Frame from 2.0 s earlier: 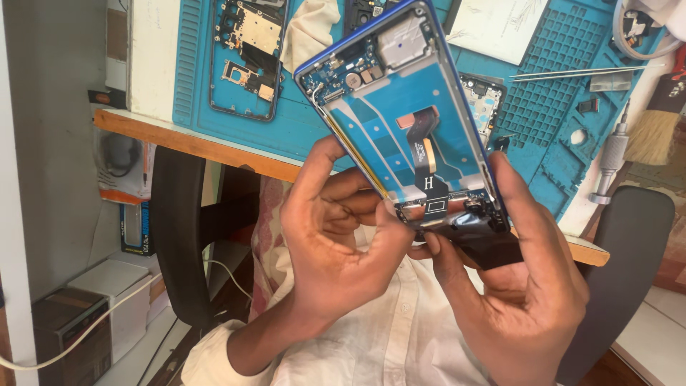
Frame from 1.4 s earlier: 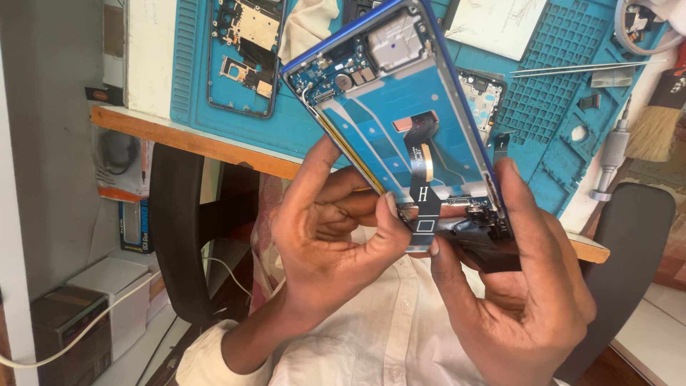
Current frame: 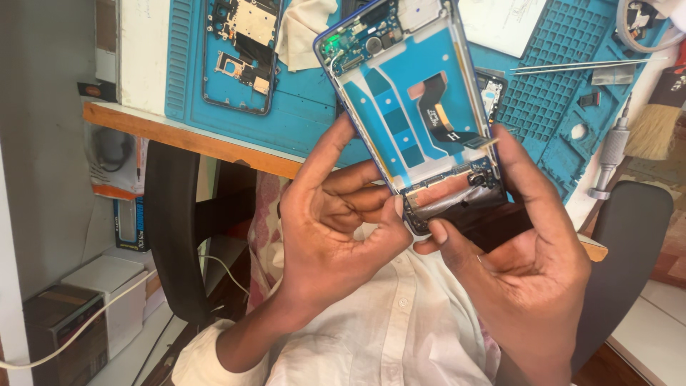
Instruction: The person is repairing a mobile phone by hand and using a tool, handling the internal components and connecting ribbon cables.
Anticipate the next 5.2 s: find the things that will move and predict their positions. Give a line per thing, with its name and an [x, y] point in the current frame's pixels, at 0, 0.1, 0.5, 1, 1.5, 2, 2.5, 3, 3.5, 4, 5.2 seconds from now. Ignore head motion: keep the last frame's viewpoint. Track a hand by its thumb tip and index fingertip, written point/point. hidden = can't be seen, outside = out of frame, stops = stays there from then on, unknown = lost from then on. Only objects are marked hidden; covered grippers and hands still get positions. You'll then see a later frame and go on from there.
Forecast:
opened blue phone frame: [413, 113] [405, 109] [400, 138] [373, 194] [475, 229] [465, 231] [471, 226] [476, 222] [479, 220] stops
left hand: [402, 203]/[358, 105] [394, 200]/[346, 103] [412, 234]/[314, 145] [426, 237]/[406, 213] [370, 183]/[383, 142] [428, 195]/[430, 156] [436, 186]/[437, 160] [427, 192]/[434, 157] [434, 186]/[437, 152] [434, 191]/[445, 149] [431, 198]/[445, 147]
right hand: [434, 226]/[502, 129] [440, 240]/[509, 141] [491, 205]/[529, 132] [460, 219]/[494, 160] [545, 203]/[609, 145] [517, 204]/[586, 146] [520, 203]/[588, 151] [516, 216]/[594, 159] [519, 218]/[597, 169] [514, 223]/[589, 180] [522, 227]/[597, 169]

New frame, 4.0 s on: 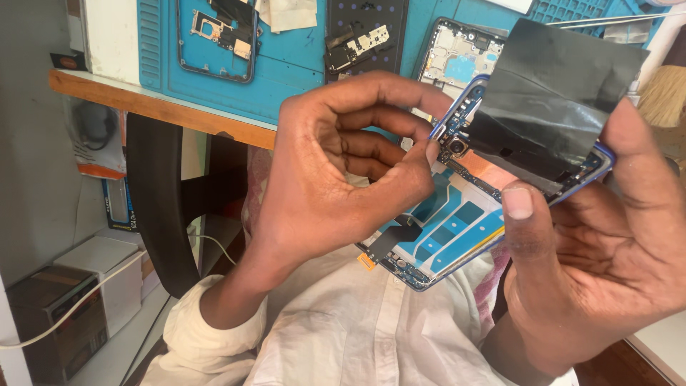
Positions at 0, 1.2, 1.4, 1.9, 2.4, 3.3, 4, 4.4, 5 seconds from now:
opened blue phone frame: [480, 187] [482, 188] [491, 188] [495, 185] [498, 178] [491, 184] [494, 183] [499, 184] [497, 170]
left hand: [433, 158]/[445, 111] [430, 165]/[445, 109] [433, 171]/[453, 110] [431, 178]/[426, 95] [424, 173]/[447, 131] [400, 171]/[419, 151] [418, 198]/[427, 146] [398, 169]/[431, 150] [434, 207]/[441, 167]
right hand: [517, 192]/[600, 143] [525, 196]/[609, 131] [537, 192]/[628, 130] [537, 195]/[628, 127] [541, 182]/[623, 118] [540, 201]/[625, 138] [529, 207]/[552, 171] [529, 203]/[592, 144] [470, 166]/[617, 93]

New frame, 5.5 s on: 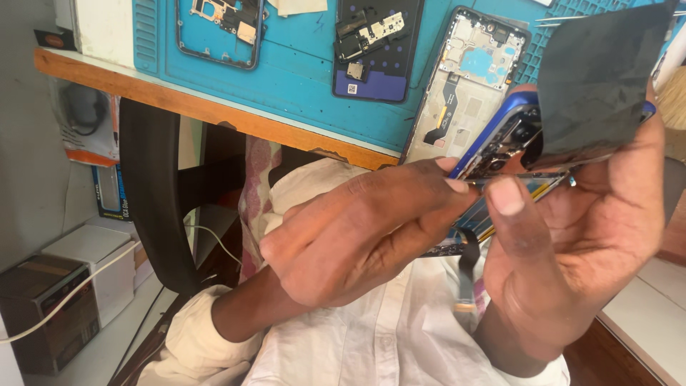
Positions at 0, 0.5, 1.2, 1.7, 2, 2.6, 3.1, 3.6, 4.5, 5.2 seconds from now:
opened blue phone frame: [520, 172] [512, 174] [518, 176] [521, 178] [524, 188] [521, 192] [517, 188] [519, 197] [516, 204] [515, 202]
left hand: [469, 204]/[445, 164] [456, 205]/[462, 142] [461, 201]/[477, 146] [467, 204]/[491, 152] [470, 208]/[497, 170] [468, 213]/[489, 176] [479, 204]/[480, 165] [490, 218]/[491, 180] [482, 233]/[486, 196] [461, 209]/[488, 183]
right hand: [493, 190]/[583, 109] [487, 184]/[569, 114] [505, 190]/[562, 85] [503, 194]/[588, 78] [508, 206]/[586, 87] [496, 210]/[564, 114] [492, 205]/[537, 143] [496, 202]/[604, 141] [496, 204]/[634, 150] [489, 196]/[635, 138]

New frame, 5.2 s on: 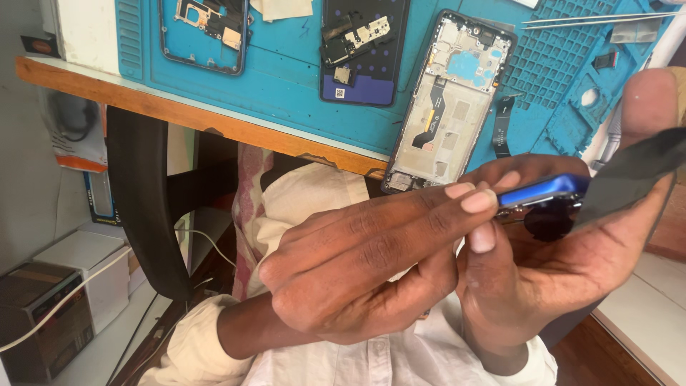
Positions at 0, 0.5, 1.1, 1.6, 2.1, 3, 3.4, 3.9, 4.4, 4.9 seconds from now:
opened blue phone frame: [504, 209] [500, 210] [466, 181] [449, 180] [435, 130] [405, 99] [401, 100] [398, 94] [387, 85] [391, 79]
blue protective film strip: hidden hidden hidden hidden hidden [417, 111] [401, 119] [424, 121] [681, 35] [594, 112]
left hand: [450, 216]/[476, 193] [448, 219]/[462, 185] [427, 165]/[430, 105] [414, 156]/[414, 123] [321, 74]/[400, 51] [362, 59]/[427, 34] [364, 56]/[434, 43] [357, 43]/[440, 47] [323, 30]/[437, 31] [320, 30]/[434, 10]
right hand: [478, 203]/[621, 143] [482, 203]/[619, 146] [500, 184]/[567, 79] [516, 168]/[521, 98] [459, 178]/[492, 93] [420, 187]/[395, 167] [400, 175]/[371, 166] [463, 93]/[470, 92] outside [590, 134]/[622, 128]

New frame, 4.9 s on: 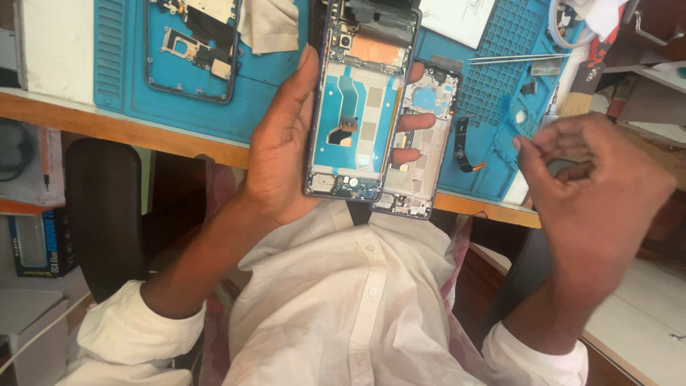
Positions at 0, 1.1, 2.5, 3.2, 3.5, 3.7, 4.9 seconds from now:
opened blue phone frame: [362, 96] [366, 111] [370, 116] [373, 114] [371, 114] [374, 112] [369, 109]
black ribbon cable with orange ends: [461, 146] [506, 120] [388, 129] [406, 126] [409, 128] [413, 127] [414, 124]
left hand: [301, 55]/[392, 42] [332, 94]/[377, 59] [328, 98]/[372, 61] [326, 92]/[367, 64] [323, 94]/[369, 64] [327, 98]/[368, 67] [331, 96]/[370, 60]
right hand: [521, 138]/[542, 132] [493, 123]/[505, 106] [400, 111]/[423, 97] [373, 130]/[395, 94] [393, 121]/[400, 99] [406, 121]/[403, 99] [404, 116]/[393, 91]

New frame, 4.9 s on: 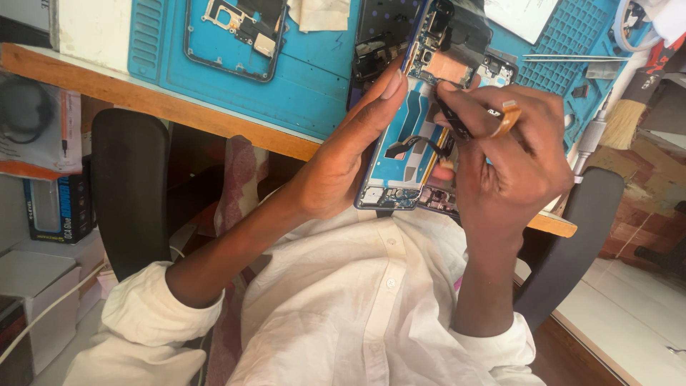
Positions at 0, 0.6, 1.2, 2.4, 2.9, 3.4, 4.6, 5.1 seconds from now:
opened blue phone frame: [420, 107] [414, 108] [419, 111] [433, 120] [428, 117] [416, 113] stops
black ribbon cable with orange ends: [463, 127] [444, 127] [442, 132] [427, 159] [430, 140] [418, 142] [437, 138] [414, 142]
left hand: [386, 91]/[425, 53] [387, 92]/[416, 47] [381, 90]/[419, 48] [408, 109]/[424, 63] [396, 98]/[424, 56] [390, 91]/[427, 57] [389, 96]/[418, 44] [411, 110]/[404, 41]
right hand: [454, 117]/[452, 91] [450, 121]/[451, 119] [470, 110]/[512, 57] [442, 121]/[453, 80] [425, 160]/[506, 47] [398, 172]/[513, 63] [448, 176]/[471, 175] [422, 192]/[433, 183]

